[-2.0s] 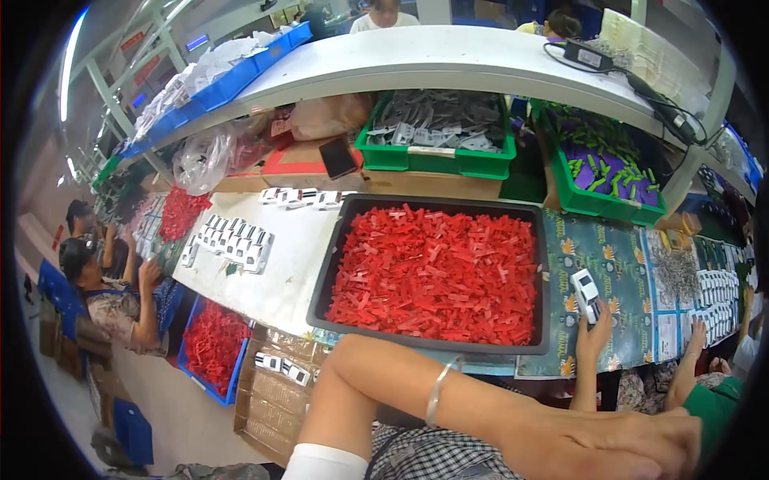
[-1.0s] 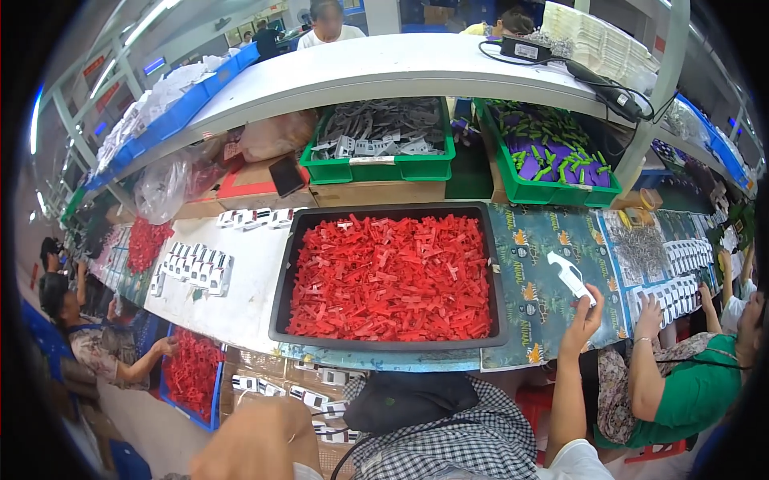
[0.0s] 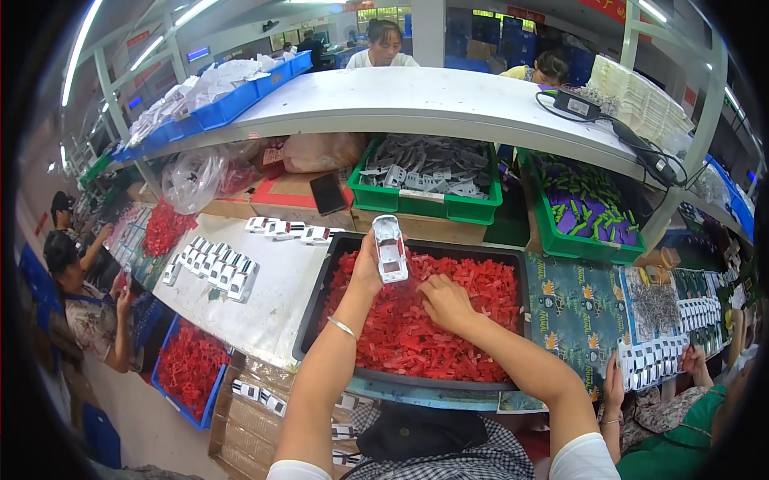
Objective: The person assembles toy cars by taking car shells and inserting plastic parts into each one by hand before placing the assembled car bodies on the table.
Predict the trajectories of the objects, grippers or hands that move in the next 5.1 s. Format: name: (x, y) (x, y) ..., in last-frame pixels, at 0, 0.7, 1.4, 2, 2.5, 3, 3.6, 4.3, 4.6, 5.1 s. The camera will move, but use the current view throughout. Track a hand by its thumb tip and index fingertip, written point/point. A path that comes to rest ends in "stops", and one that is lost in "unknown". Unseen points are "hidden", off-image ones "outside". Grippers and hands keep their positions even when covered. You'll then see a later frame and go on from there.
white toy car shell: (389, 248) (416, 261) (420, 268) (424, 270) (426, 276) (424, 277) (427, 261) (288, 292) (258, 272) (248, 262)
left hand: (370, 229)/(395, 227) (399, 242)/(420, 243) (401, 249)/(419, 249) (423, 262)/(427, 255) (428, 265)/(431, 259) (427, 267)/(431, 263) (422, 264)/(424, 253) (290, 304)/(278, 283) (264, 282)/(254, 267) (313, 288)/(312, 252)
right hand: (426, 301)/(421, 294) (424, 277)/(426, 273) (430, 270)/(432, 266) (432, 268)/(444, 237) (433, 264)/(439, 249) (431, 265)/(437, 253) (435, 264)/(443, 248) (453, 264)/(452, 251) (452, 273)/(449, 262) (441, 272)/(438, 265)

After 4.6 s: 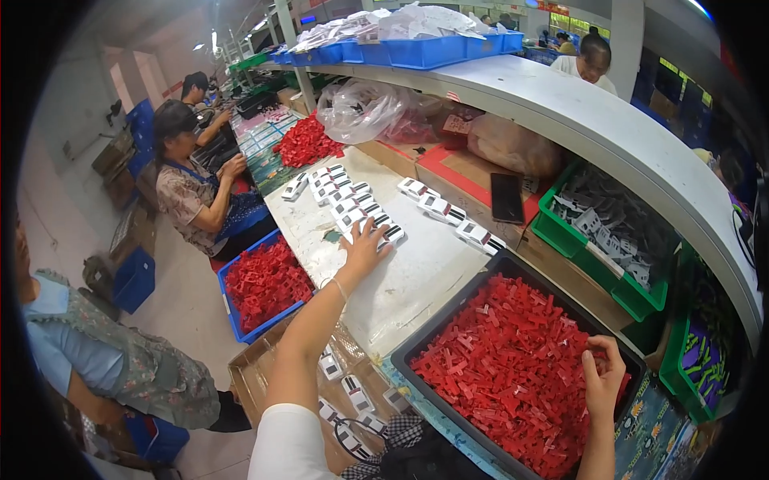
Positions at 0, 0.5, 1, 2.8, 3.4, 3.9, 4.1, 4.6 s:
white toy car shell: (388, 236) (384, 222) stops
left hand: (389, 249)/(387, 229) (490, 347)/(511, 301) outside unknown
right hand: (585, 356)/(589, 344) (575, 348)/(577, 339) (562, 343)/(563, 336) outside/(601, 479) (562, 368)/(571, 360) (573, 358)/(578, 348) (570, 347)/(575, 336) (566, 350)/(570, 343)

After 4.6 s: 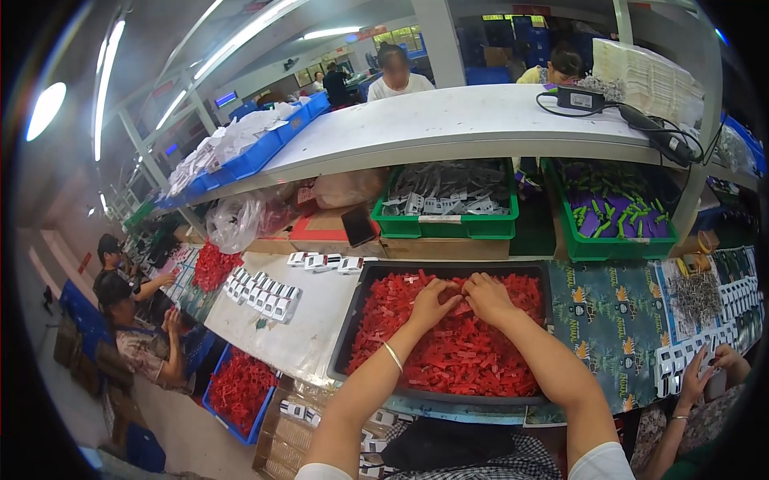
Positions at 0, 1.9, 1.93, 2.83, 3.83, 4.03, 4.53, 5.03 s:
black pouch with cable: (447, 446) (447, 446) (447, 446) (447, 446) (447, 446) (447, 446) (438, 448) (422, 456)
left hand: (458, 298)/(454, 286) (461, 291)/(459, 286) (461, 291)/(459, 286) (460, 292)/(459, 287) (93, 361)/(65, 264) (187, 406)/(162, 340) (442, 469)/(434, 433) (394, 457)/(395, 440)
right hand: (469, 300)/(467, 293) (476, 306)/(473, 297) (476, 306)/(474, 297) (477, 305)/(474, 298) (475, 299)/(474, 293) (479, 300)/(478, 294) (451, 292)/(446, 280) (446, 458)/(448, 420)

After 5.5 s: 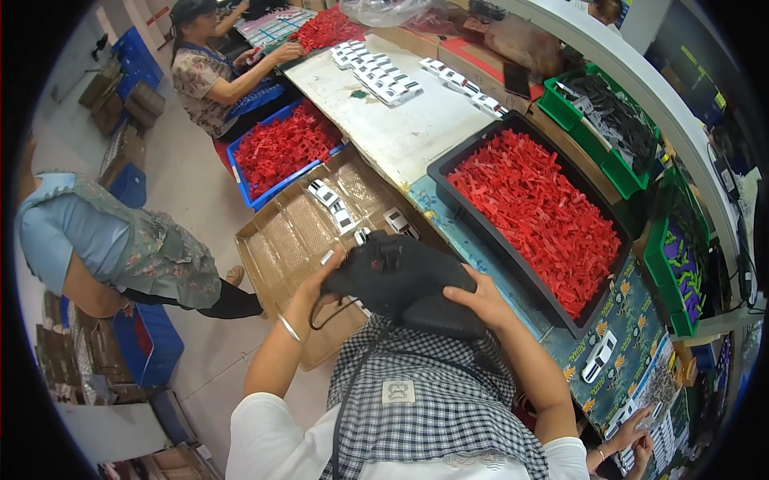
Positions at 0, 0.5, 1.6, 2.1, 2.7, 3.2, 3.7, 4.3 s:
black pouch with cable: (406, 283) (381, 228) (298, 208) (252, 192) (229, 181) (255, 188) (275, 254) (329, 301)
left hand: (333, 249)/(368, 254) (358, 243)/(345, 221) (289, 228)/(293, 212) (213, 200)/(225, 187) (198, 176)/(199, 167) (224, 187)/(221, 177) (245, 251)/(241, 237) (314, 299)/(301, 283)
right hand: (442, 292)/(442, 268) (403, 239)/(380, 238) (313, 232)/(323, 203) (269, 210)/(270, 196) (231, 184)/(237, 173) (255, 196)/(263, 185) (279, 268)/(288, 250) (339, 329)/(344, 311)

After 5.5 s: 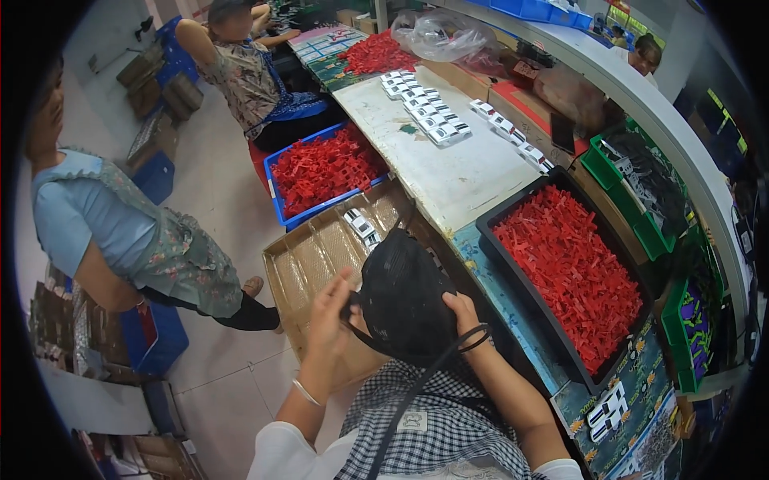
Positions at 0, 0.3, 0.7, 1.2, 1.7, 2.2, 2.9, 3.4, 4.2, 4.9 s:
white toy car shell: (604, 406) (604, 406) (604, 406) (604, 406) (604, 406) (604, 406) (604, 406) (604, 406) (604, 406) (605, 386)
black pouch with cable: (405, 298) (398, 287) (365, 238) (454, 328) (452, 357) (454, 360) (462, 361) stops
left hand: (343, 282)/(348, 269) (287, 271)/(309, 247) (319, 221)/(347, 213) (421, 340)/(432, 340) (382, 369)/(410, 349) (383, 389)/(428, 356) (203, 467)/outside outside (472, 333)/(485, 327) (473, 335)/(485, 336)
right hand: (441, 296)/(428, 293) (427, 268)/(409, 264) (393, 212)/(371, 214) (476, 299)/(463, 305) (475, 354)/(473, 343) (479, 355)/(478, 350) (477, 352)/(476, 346) (473, 357)/(476, 347) (464, 353)/(469, 349) (576, 408)/(597, 394)

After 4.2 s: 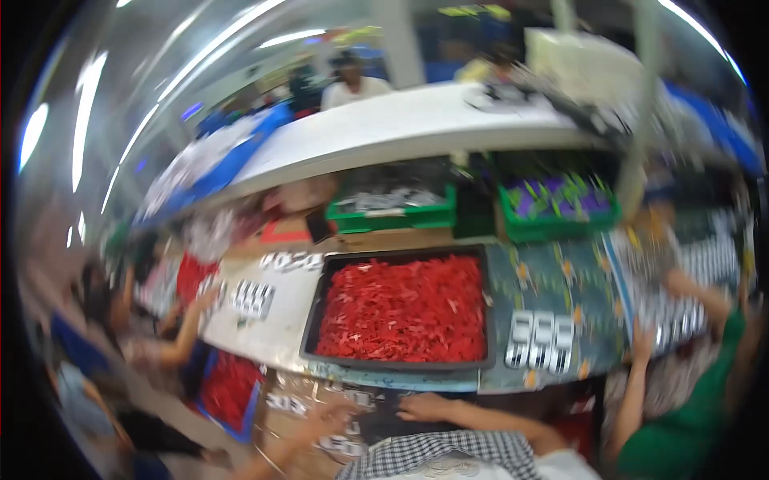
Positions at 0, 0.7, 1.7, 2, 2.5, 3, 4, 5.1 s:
white toy car shell: (519, 338) (510, 331) (388, 280) (391, 276) (383, 278) (378, 277) (384, 279) (388, 280)
small red plastic insert: hidden hidden hidden (417, 275) (384, 279) (379, 283) (384, 279) (390, 275)
left hand: (351, 420)/(356, 409) (359, 418)/(366, 412) (369, 257)/(394, 258) (369, 256)/(392, 254) (365, 260)/(383, 257) (362, 260)/(378, 255) (368, 262)/(383, 259) (388, 270)/(391, 262)
right hand: (398, 418)/(404, 410) (519, 360)/(518, 338) (430, 298)/(425, 291) (419, 277)/(420, 273) (388, 284)/(385, 271) (388, 295)/(389, 287) (389, 277)/(389, 273) (392, 271)/(391, 247)

